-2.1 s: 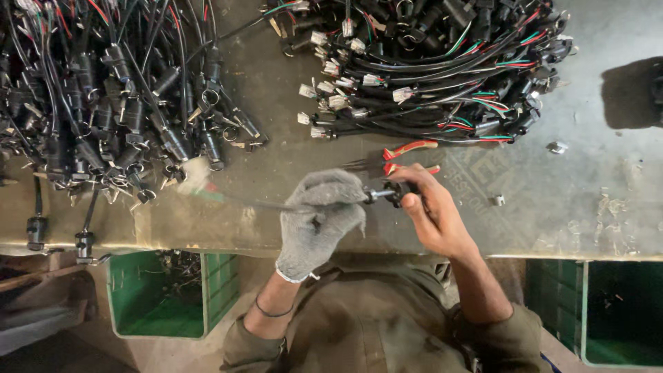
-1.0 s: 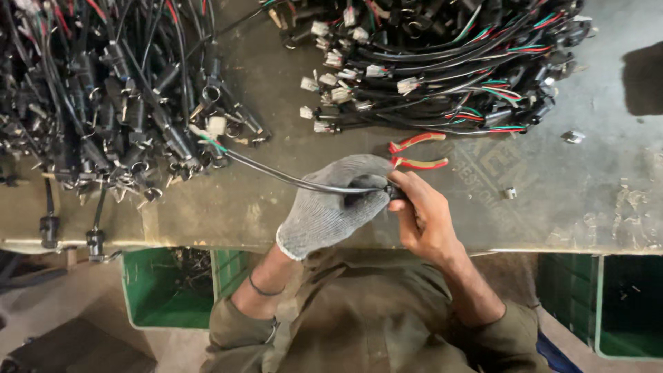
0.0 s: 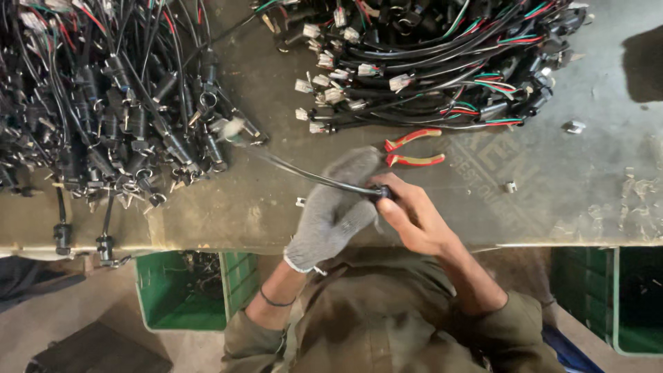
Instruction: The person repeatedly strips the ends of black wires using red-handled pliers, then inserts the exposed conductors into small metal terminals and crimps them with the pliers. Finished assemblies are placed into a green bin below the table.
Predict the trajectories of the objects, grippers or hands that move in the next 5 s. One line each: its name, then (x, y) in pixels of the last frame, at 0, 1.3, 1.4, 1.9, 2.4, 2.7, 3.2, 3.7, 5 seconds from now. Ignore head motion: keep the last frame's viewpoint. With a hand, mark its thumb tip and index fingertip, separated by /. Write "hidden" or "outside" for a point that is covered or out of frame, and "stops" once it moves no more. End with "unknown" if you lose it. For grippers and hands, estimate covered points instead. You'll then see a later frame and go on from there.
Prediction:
red and yellow handled pliers: (399, 152) (399, 152) (399, 152) (399, 152) (392, 154) (441, 160) (392, 191) (390, 198) (377, 193)
black key switch with cable and white connector: (316, 178) (317, 175) (315, 180) (344, 142) (339, 119) (373, 109) (399, 129) (381, 119) (401, 121)
left hand: (368, 208)/(371, 176) (379, 216)/(387, 192) (376, 218)/(384, 194) (383, 200)/(387, 191) (348, 188)/(358, 170) (362, 203)/(370, 186) (359, 206)/(364, 172) (380, 217)/(356, 170) (364, 208)/(350, 164)
right hand: (380, 206)/(371, 193) (384, 208)/(375, 209) (383, 209)/(373, 212) (389, 194)/(375, 195) (392, 180)/(404, 143) (403, 193)/(400, 183) (391, 187)/(400, 179) (383, 206)/(389, 187) (384, 197)/(384, 184)

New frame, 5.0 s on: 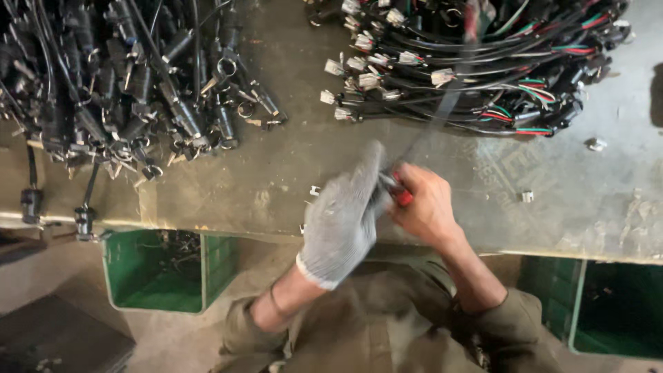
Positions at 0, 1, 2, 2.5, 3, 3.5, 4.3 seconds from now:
red and yellow handled pliers: (398, 191) (427, 150) stops
black key switch with cable and white connector: hidden hidden (377, 196) (468, 173) (436, 194) (345, 169) (347, 120)
left hand: (383, 205)/(375, 158) (455, 217)/(460, 165) (380, 160)/(389, 151) (466, 207)/(462, 159) (420, 186)/(426, 194) (390, 187)/(389, 162) (401, 169)/(397, 144)
right hand: (394, 194)/(396, 180) outside (406, 216)/(410, 206) (554, 144)/(524, 161) outside/(614, 58) (427, 195)/(433, 170) (415, 176)/(416, 147)

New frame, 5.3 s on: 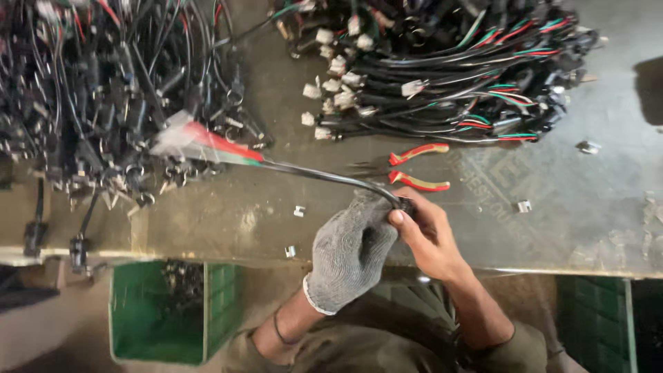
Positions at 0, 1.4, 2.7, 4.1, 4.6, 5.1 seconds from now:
red and yellow handled pliers: (402, 169) (399, 175) (401, 226) (402, 222) (423, 179) (423, 179)
black key switch with cable and white connector: (316, 174) (363, 121) (421, 140) (436, 136) hidden hidden
left hand: (392, 226)/(385, 195) (345, 205)/(357, 187) (385, 244)/(366, 196) (383, 236)/(372, 193) (279, 155)/(223, 120) (412, 216)/(397, 166)
right hand: (400, 214)/(389, 206) (397, 190)/(411, 163) (402, 231)/(407, 216) (397, 225)/(403, 206) (482, 70)/(491, 49) unknown

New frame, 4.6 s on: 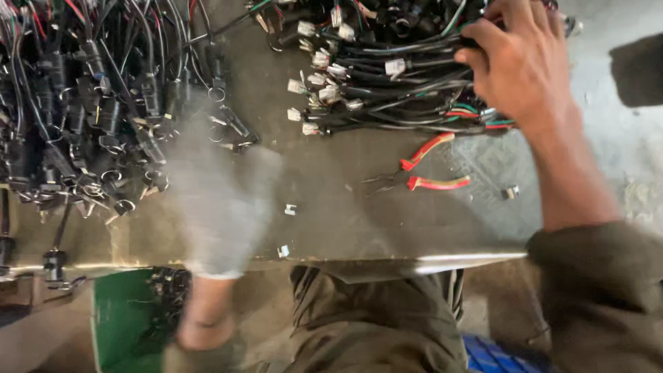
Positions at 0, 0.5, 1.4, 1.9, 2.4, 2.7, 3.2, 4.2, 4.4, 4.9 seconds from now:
black key switch with cable and white connector: hidden hidden (384, 203) (480, 235) (347, 148) (325, 213) (288, 219) (309, 171) (291, 211) (329, 128)
left hand: (264, 152)/(203, 117) (403, 207)/(386, 157) (338, 191)/(355, 178) (452, 267)/(445, 242) (356, 199)/(366, 179) (377, 212)/(371, 189) (382, 217)/(371, 202) (387, 238)/(395, 213) (386, 245)/(392, 234) (351, 193)/(360, 171)

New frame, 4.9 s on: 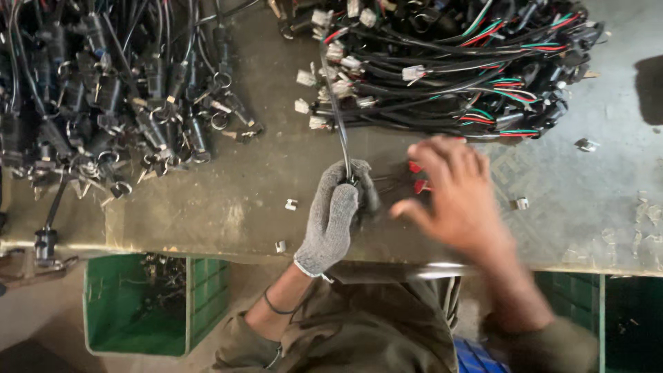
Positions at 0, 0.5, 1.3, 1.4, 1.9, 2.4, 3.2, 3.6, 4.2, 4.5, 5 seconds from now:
red and yellow handled pliers: (416, 177) (423, 209) (401, 221) (403, 222) (407, 228) (396, 223) (411, 176) stops
black key switch with cable and white connector: (340, 124) (433, 141) (421, 138) (413, 137) (433, 140) (424, 147) (155, 117) hidden hidden hidden hidden
black key switch with cable and white connector: hidden hidden hidden hidden hidden hidden hidden hidden (533, 150) (534, 167) (345, 180)
left hand: (358, 193)/(368, 171) (378, 228)/(391, 202) (385, 242)/(369, 186) (383, 240)/(367, 189) (377, 235)/(370, 195) (380, 247)/(376, 192) (189, 165)/(116, 118) (375, 219)/(344, 152) (394, 204)/(403, 186) (404, 251)/(414, 210) (354, 193)/(376, 185)
right hand: (392, 212)/(413, 159) (415, 212)/(408, 192) (392, 230)/(403, 210) (394, 229)/(404, 211) (397, 229)/(414, 221) (388, 228)/(400, 214) (435, 152)/(442, 118) outside (521, 168)/(480, 169) (530, 215)/(483, 202) (416, 216)/(426, 198)

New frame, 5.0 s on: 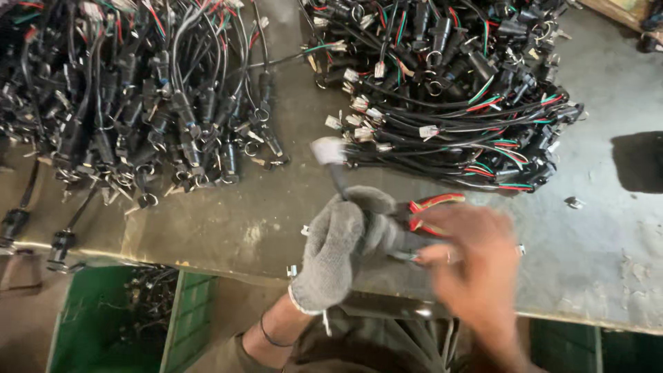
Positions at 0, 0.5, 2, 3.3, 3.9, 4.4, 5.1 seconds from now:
red and yellow handled pliers: (418, 214) (418, 214) (418, 214) (423, 222) (421, 249) (413, 250) (414, 257)
black key switch with cable and white connector: (365, 216) (494, 294) (335, 202) (392, 162) (459, 184) (425, 164) (478, 182)
left hand: (374, 227)/(392, 223) (429, 313)/(437, 304) (403, 248)/(403, 224) (376, 236)/(386, 222) (389, 250)/(392, 207) (404, 271)/(392, 219) (381, 255)/(389, 221)
right hand: (426, 254)/(436, 239) (652, 261)/(591, 265) (410, 251)/(398, 252) (411, 236)/(432, 216) (407, 244)/(417, 231) (403, 262)/(414, 242) (405, 265)/(418, 254)

